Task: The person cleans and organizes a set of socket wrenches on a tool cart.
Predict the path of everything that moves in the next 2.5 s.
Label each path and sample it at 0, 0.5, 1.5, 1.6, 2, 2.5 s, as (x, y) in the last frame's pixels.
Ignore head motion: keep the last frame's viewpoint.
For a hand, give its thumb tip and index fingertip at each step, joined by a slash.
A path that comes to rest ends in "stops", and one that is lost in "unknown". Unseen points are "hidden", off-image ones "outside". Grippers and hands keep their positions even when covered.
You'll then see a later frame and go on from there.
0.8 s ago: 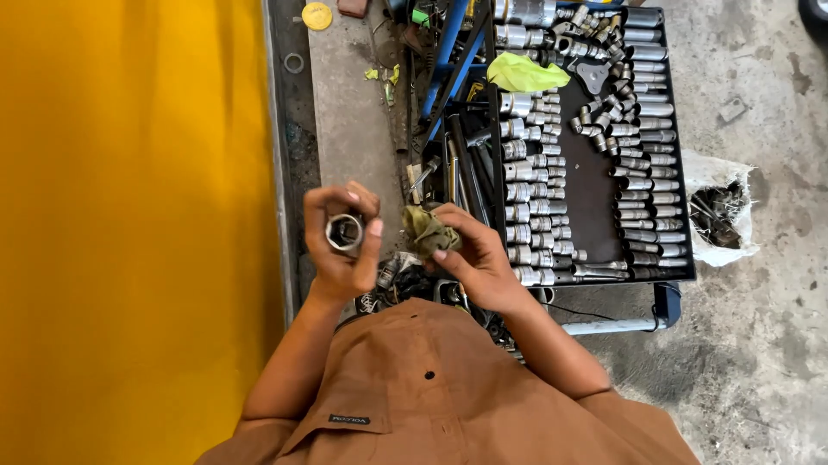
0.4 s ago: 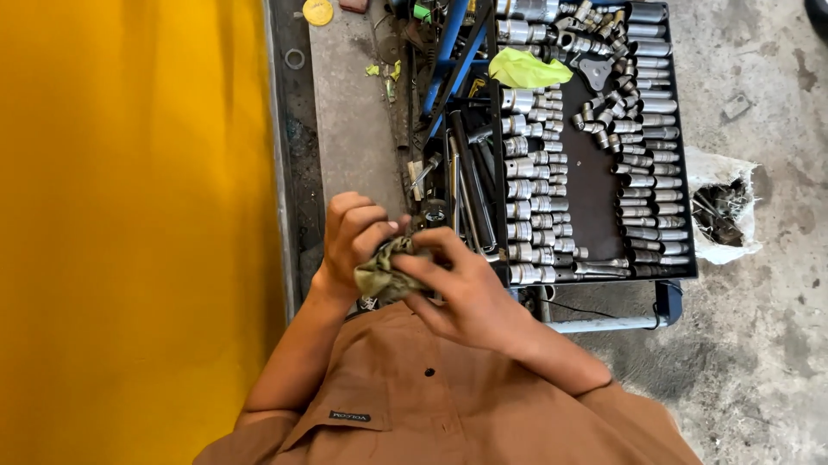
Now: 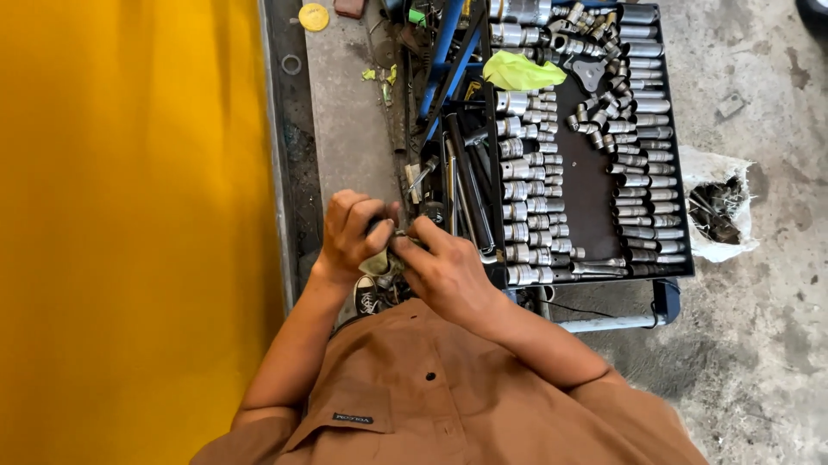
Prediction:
silver metal socket: (379, 229) (334, 241) (350, 209) (354, 208) (353, 221) (380, 231)
dirty olive-green rag: (383, 260) (427, 249) (391, 212) (374, 231) (368, 248) (404, 247)
left hand: (394, 204)/(390, 220) (345, 201)/(337, 228) (336, 183)/(387, 178) (336, 188)/(394, 180) (334, 202)/(390, 187) (367, 206)/(417, 187)
right hand: (410, 260)/(400, 245) (441, 269)/(422, 229) (420, 227)/(415, 199) (402, 237)/(391, 215) (380, 255)/(370, 240) (415, 244)/(402, 228)

